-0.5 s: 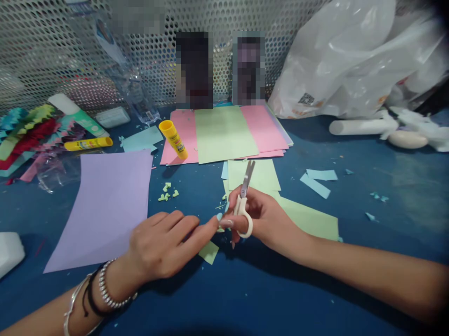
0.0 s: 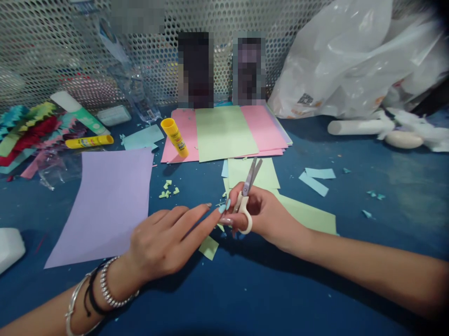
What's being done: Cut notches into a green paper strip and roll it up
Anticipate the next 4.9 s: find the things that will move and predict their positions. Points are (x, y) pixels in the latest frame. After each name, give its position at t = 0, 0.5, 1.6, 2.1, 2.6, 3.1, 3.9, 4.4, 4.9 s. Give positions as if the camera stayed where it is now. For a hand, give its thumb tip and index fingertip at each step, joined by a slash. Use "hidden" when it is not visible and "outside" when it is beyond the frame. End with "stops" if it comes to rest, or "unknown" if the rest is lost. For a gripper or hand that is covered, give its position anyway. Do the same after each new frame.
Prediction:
small white-handled scissors: (245, 195) (246, 194) (232, 206) (233, 207) (237, 205) (222, 237) (224, 239) stops
tiny folded green paper piece: (221, 226) (221, 217) (218, 228) (217, 228) (218, 226) (201, 209) (200, 219) (201, 217) (203, 221)
left hand: (201, 224)/(216, 216) (212, 229)/(206, 229) (212, 235)/(200, 246) (212, 236)/(200, 249) (207, 230)/(206, 245) (190, 215)/(192, 235) (198, 225)/(207, 204) (200, 221)/(211, 223) (206, 227)/(212, 225)
right hand: (225, 229)/(234, 209) (225, 223)/(235, 204) (221, 226)/(220, 225) (221, 229)/(219, 229) (224, 228)/(222, 225) (213, 273)/(222, 255) (222, 282)/(221, 265) (222, 283)/(219, 264) (222, 285)/(224, 265)

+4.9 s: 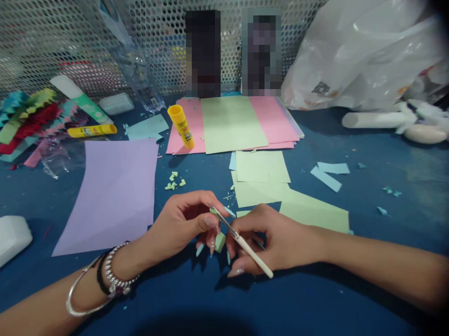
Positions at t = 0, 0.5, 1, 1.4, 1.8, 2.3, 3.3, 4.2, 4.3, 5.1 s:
small white-handled scissors: (236, 235) (239, 239) (241, 238) (241, 238) (244, 242) (247, 244) (243, 239) stops
tiny folded green paper piece: (215, 213) (216, 216) (218, 219) (218, 220) (219, 223) (223, 230) (221, 219) (219, 221) (211, 222) (211, 220)
left hand: (218, 219)/(224, 217) (218, 223)/(225, 220) (223, 228)/(226, 218) (223, 229)/(224, 220) (222, 229)/(230, 226) (224, 226)/(236, 233) (216, 225)/(224, 243) (214, 223)/(206, 253) (208, 219)/(202, 249) (202, 217)/(204, 232)
right hand: (235, 279)/(234, 259) (237, 280)/(250, 259) (237, 263)/(251, 260) (239, 260)/(255, 258) (239, 270)/(254, 267) (247, 267)/(262, 265) (244, 261)/(263, 254) (237, 262)/(260, 258) (237, 263)/(259, 260) (238, 264)/(258, 266)

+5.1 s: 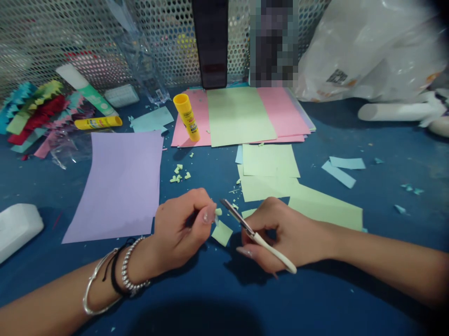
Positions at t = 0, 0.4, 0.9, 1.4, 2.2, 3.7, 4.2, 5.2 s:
small white-handled scissors: (252, 234) (250, 239) (249, 239) (251, 242) (250, 240) (248, 231) (250, 234) (249, 245)
tiny folded green paper piece: (217, 212) (217, 213) (215, 217) (217, 219) (215, 219) (217, 202) (219, 204) (226, 230)
left hand: (208, 208)/(210, 223) (210, 211)/(205, 226) (211, 209)/(202, 229) (211, 211)/(202, 229) (211, 213)/(200, 229) (216, 207)/(217, 222) (216, 209)/(218, 228) (225, 236)/(237, 248)
right hand: (244, 257)/(265, 260) (245, 260)/(260, 262) (246, 264)/(260, 263) (247, 269)/(261, 265) (245, 253)/(271, 254) (238, 255)/(253, 257) (241, 256)/(255, 254) (244, 247)/(254, 248)

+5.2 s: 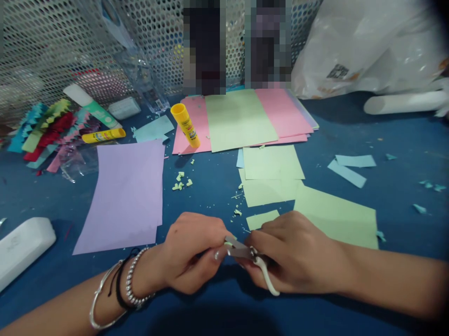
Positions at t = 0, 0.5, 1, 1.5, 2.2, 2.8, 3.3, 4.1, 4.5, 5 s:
small white-handled scissors: (254, 255) (253, 258) (254, 262) (280, 231) (255, 185) stops
tiny folded green paper piece: (227, 241) (227, 249) (222, 256) (224, 246) (230, 230) (239, 243) (243, 245) stops
left hand: (226, 248)/(239, 260) (228, 256)/(241, 265) (226, 264)/(235, 267) (225, 251)/(228, 264) (222, 236)/(220, 254) (226, 249)/(224, 265) (226, 256)/(227, 268) (230, 249)/(227, 264) (229, 249)/(227, 263) (227, 249)/(227, 265)
right hand: (248, 256)/(259, 257) (250, 255)/(260, 256) (252, 256)/(261, 259) (249, 237)/(249, 229) (263, 196)/(257, 178) (244, 248)/(260, 271) (246, 261)/(262, 274) (250, 252)/(259, 278) (245, 256)/(260, 276) (250, 255)/(261, 284)

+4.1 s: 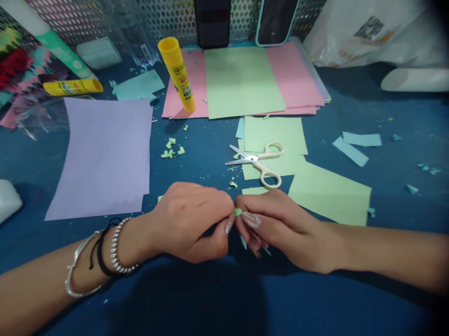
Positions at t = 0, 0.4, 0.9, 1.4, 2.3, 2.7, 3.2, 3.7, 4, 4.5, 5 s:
tiny folded green paper piece: (238, 212) (237, 212) (236, 214) (235, 213) (237, 211) (234, 207) (238, 207) (235, 203) (237, 203) (243, 214) (243, 217)
left hand: (223, 217)/(218, 231) (221, 217)/(218, 230) (218, 217)/(217, 232) (232, 225)/(217, 229) (226, 205)/(228, 213) (231, 208)/(222, 217) (228, 203)/(226, 214) (225, 208)/(226, 227) (229, 203)/(230, 227) (239, 208)/(230, 231) (240, 212)/(226, 231)
right hand: (245, 219)/(252, 245) (239, 223)/(253, 242) (244, 222)/(254, 250) (243, 219)/(250, 244) (245, 218)/(243, 242) (246, 217)/(244, 242) (245, 210)/(238, 236) (246, 211)/(248, 240) (243, 209)/(241, 237) (250, 208)/(263, 245) (250, 213)/(262, 250)

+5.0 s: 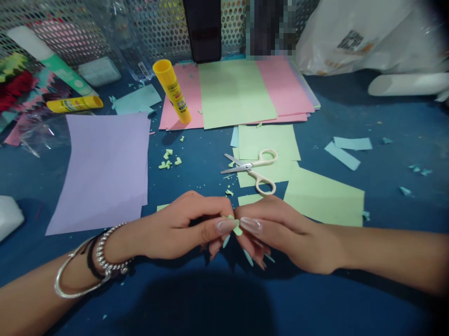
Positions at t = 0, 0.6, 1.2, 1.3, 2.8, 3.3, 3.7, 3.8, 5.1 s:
right hand: (242, 223)/(256, 261) (241, 229)/(253, 262) (241, 230)/(253, 262) (242, 229)/(252, 262) (242, 228)/(253, 265) (243, 228)/(254, 266) (242, 228)/(253, 265) (242, 228)/(253, 265) (242, 239)/(254, 262)

